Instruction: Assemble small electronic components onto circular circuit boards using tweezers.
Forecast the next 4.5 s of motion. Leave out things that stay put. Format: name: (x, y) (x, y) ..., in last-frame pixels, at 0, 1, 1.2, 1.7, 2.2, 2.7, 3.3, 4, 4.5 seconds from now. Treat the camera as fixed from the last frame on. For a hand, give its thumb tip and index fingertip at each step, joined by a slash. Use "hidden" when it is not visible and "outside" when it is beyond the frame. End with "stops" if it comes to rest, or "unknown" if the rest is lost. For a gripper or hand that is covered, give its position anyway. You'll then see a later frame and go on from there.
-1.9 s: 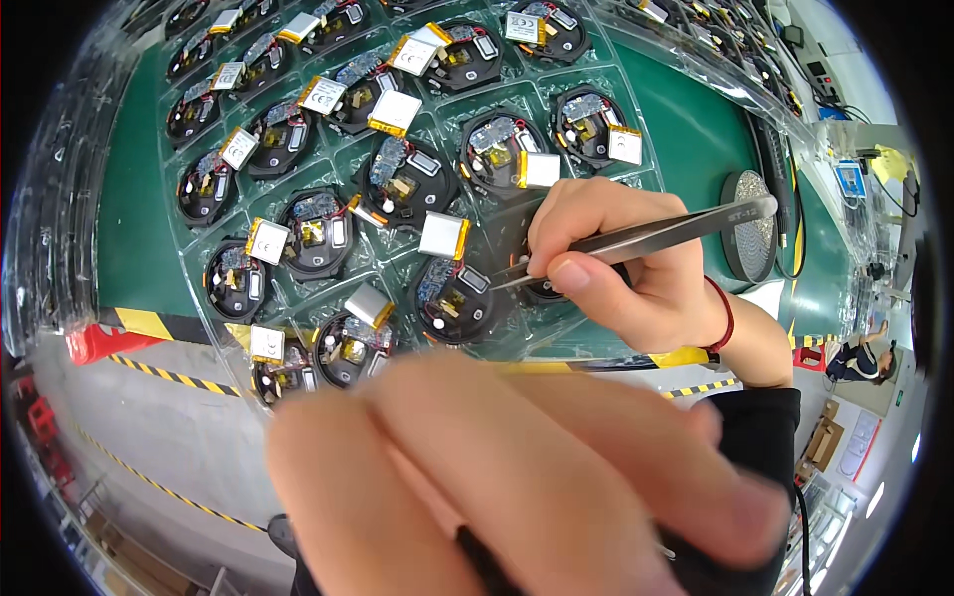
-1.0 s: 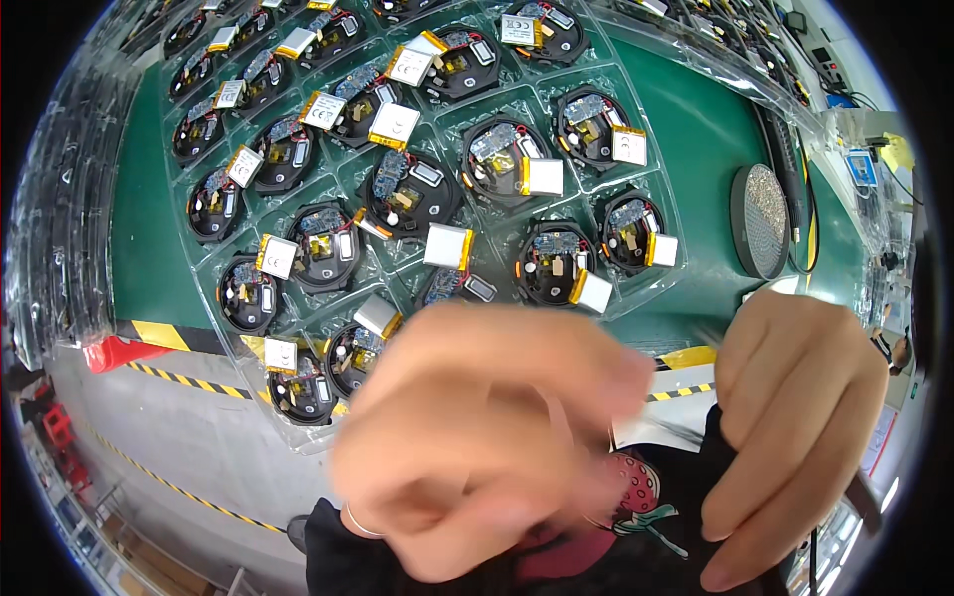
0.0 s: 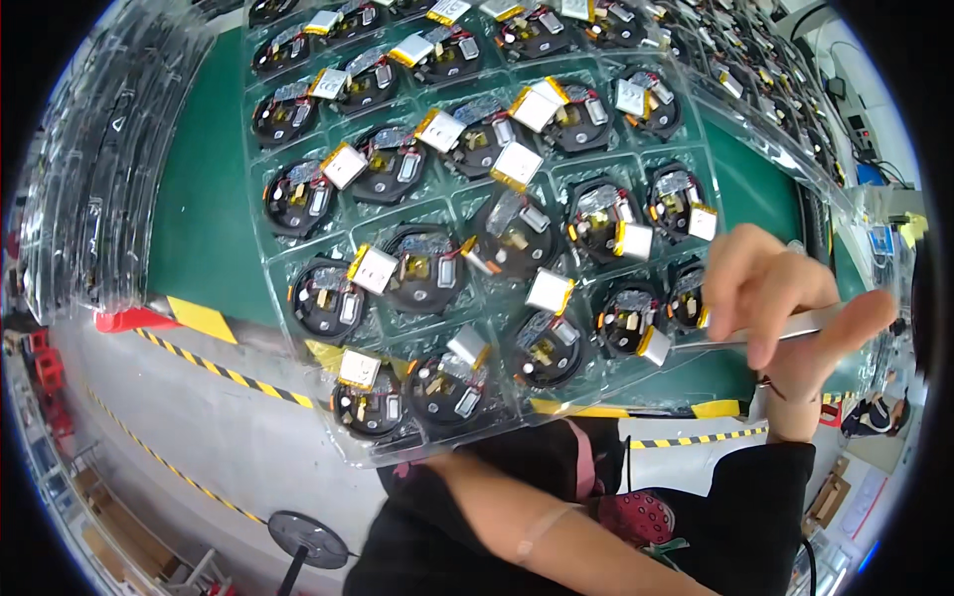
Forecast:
metal tweezers: (783, 328) (697, 343) (721, 340) (690, 312) (670, 334) (663, 338) (663, 346) (710, 201) (791, 210)
round black housing with circuit board and battery: (547, 349) (562, 322) (561, 329) (542, 353) (544, 369) (543, 366) (542, 367) hidden hidden
right hand: (904, 305)/(752, 374) (621, 335)/(591, 306) (652, 348)/(613, 306) (610, 347)/(606, 323) (598, 358)/(599, 342) (594, 357)/(595, 340) (589, 359)/(596, 348) (715, 245)/(714, 226) unknown

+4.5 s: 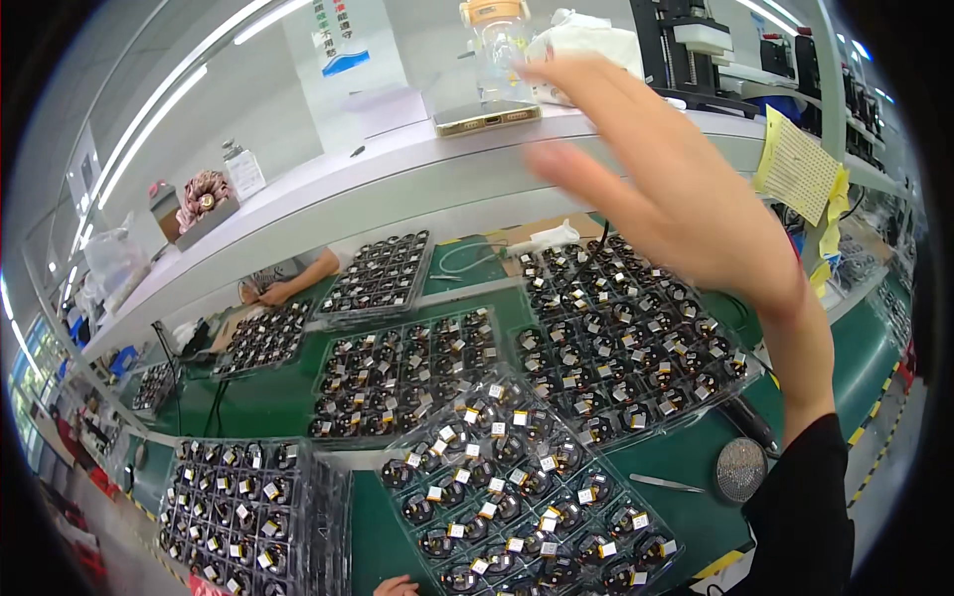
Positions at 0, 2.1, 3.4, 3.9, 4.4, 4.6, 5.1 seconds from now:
metal tweezers: (666, 483) (666, 483) outside outside outside outside outside
left hand: (415, 589)/(415, 585) outside outside outside outside outside outside

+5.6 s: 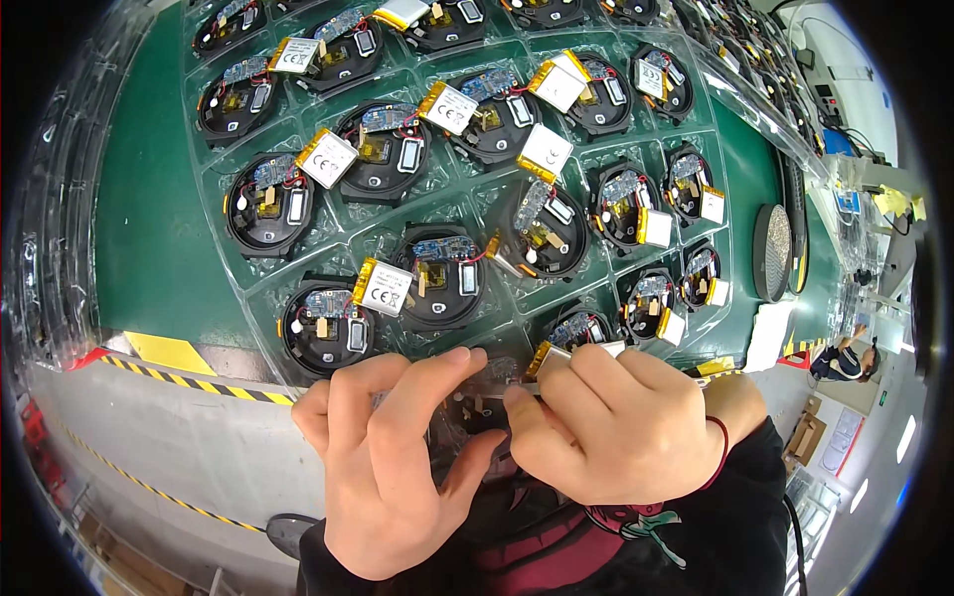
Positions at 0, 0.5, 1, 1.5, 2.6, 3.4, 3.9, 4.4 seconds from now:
metal tweezers: (600, 403) (615, 389) (839, 367) (613, 420) (602, 439) (667, 373) (646, 397) (645, 402)
round black housing with circuit board and battery: (484, 395) (488, 394) (492, 395) (492, 395) (491, 394) (504, 393) stops
left hand: (463, 435)/(450, 356) (467, 424)/(452, 367) (476, 437)/(456, 373) (481, 434)/(468, 375) (477, 430)/(469, 380) (471, 400)/(484, 369) (462, 409)/(473, 389) (466, 423)/(480, 396)
right hand: (543, 417)/(530, 399) (526, 409)/(528, 423) (750, 390)/(736, 405) (540, 441)/(567, 410) (516, 434)/(543, 414) (594, 395)/(632, 368) (579, 420)/(587, 408) (564, 416)/(575, 406)

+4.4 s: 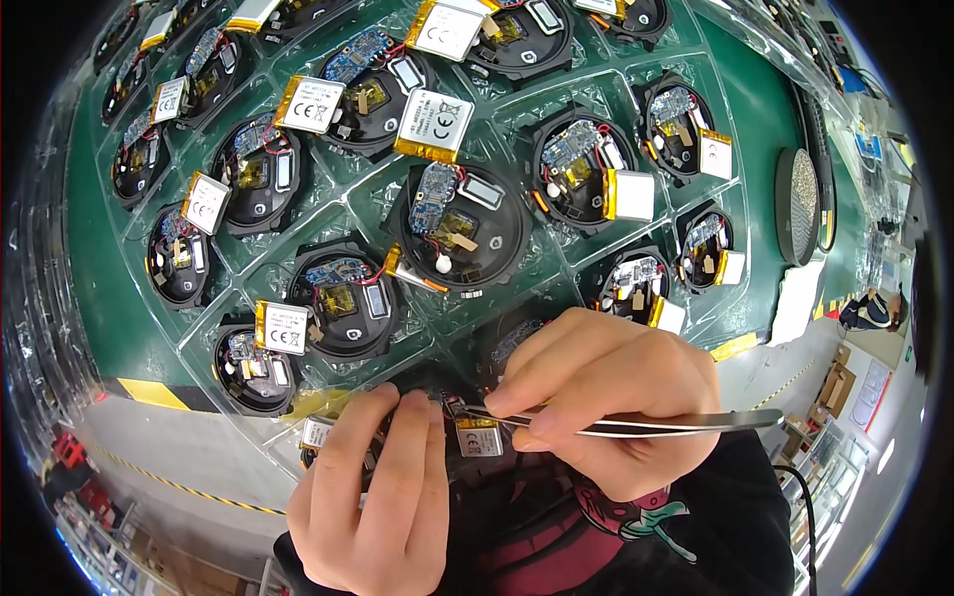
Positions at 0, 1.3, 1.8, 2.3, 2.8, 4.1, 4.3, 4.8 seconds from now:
metal tweezers: (623, 426) (506, 493) (507, 490) (510, 479) (512, 501) (409, 459) (389, 397) (392, 370)
round black housing with circuit board and battery: (447, 417) (438, 439) stops
round black housing with circuit board and battery: (317, 444) (366, 465) (366, 459) (366, 461) (371, 460) (331, 464) stops
round black housing with circuit board and battery: (256, 368) (256, 368) (256, 368) (256, 368) (256, 368) (281, 372) (295, 368) (290, 384)
left hand: (425, 441)/(429, 418) (351, 444)/(328, 417) (362, 471)/(364, 460) (353, 480)/(337, 445) (359, 474)/(344, 448) (265, 395)/(235, 359) (274, 373)/(265, 334) (267, 409)/(250, 358)
right hand: (519, 444)/(526, 438) (426, 477)/(428, 487) (421, 471)/(424, 478) (432, 473)/(423, 477) (412, 474)/(415, 475) (340, 428)/(310, 424) (306, 390)/(272, 350) (332, 393)/(304, 358)

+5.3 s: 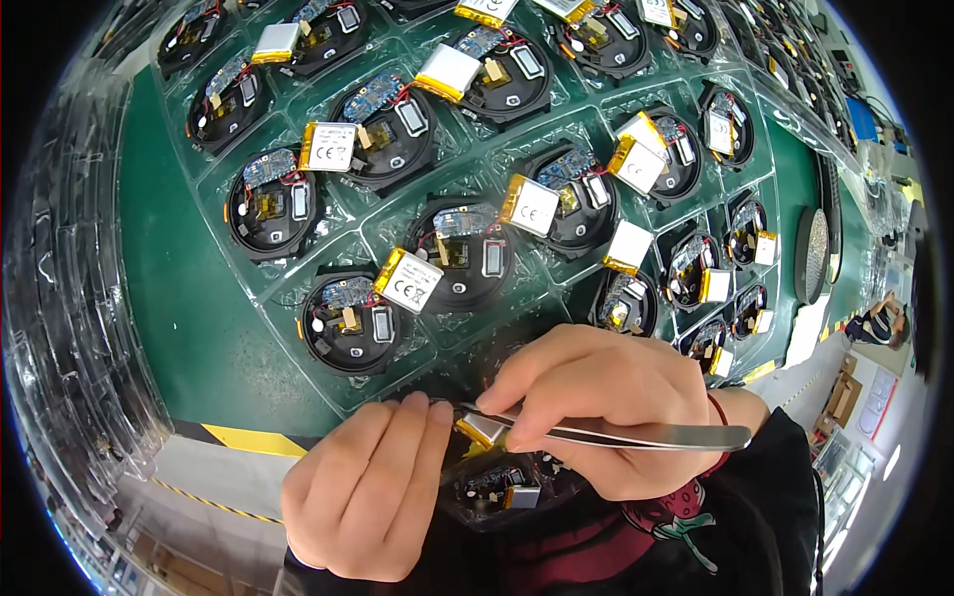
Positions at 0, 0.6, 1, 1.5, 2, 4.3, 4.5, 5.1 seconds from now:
metal tweezers: (599, 432) (598, 450) (595, 469) (687, 382) (698, 369) (694, 402) (692, 404) (773, 307)
round black housing with circuit board and battery: (452, 420) (446, 424) (443, 427) (431, 417) hidden hidden hidden hidden
round black housing with circuit board and battery: (521, 336) (521, 336) (521, 336) (521, 336) (531, 373) (513, 390) (512, 390) (509, 371)
left hand: (412, 454)/(428, 406) (417, 461)/(420, 417) (406, 455)/(424, 409) (418, 444)/(426, 412) (500, 396)/(527, 344) (473, 453)/(496, 381) (471, 456)/(501, 379) (488, 403)/(517, 372)
right hand: (516, 436)/(519, 430) (505, 437)/(517, 421) (507, 445)/(508, 429) (615, 401)/(646, 389) (628, 378)/(642, 365) (600, 388)/(623, 375) (601, 390)/(626, 383) (718, 327)/(759, 298)

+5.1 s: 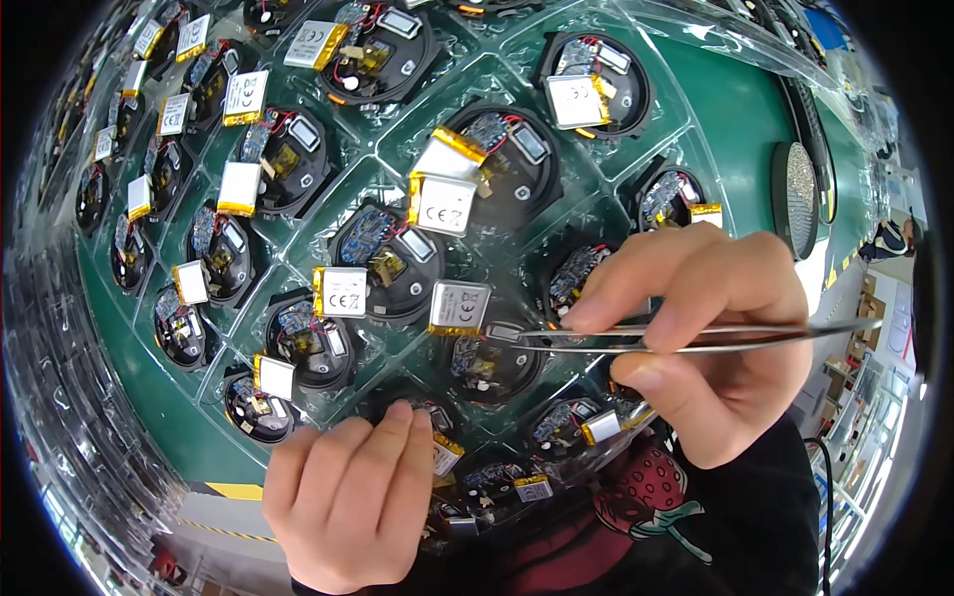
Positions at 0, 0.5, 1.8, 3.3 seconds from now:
metal tweezers: (693, 338) (746, 307) (703, 336) (684, 387)
round black housing with circuit board and battery: (490, 361) (496, 361) (492, 377) (512, 358)
left hand: (399, 455)/(407, 430) (464, 373)/(449, 345) (417, 404)/(446, 407) (460, 422)/(471, 375)
right hand: (608, 374)/(662, 334) (646, 344)/(717, 288) (605, 384)/(609, 351) (563, 372)/(571, 363)

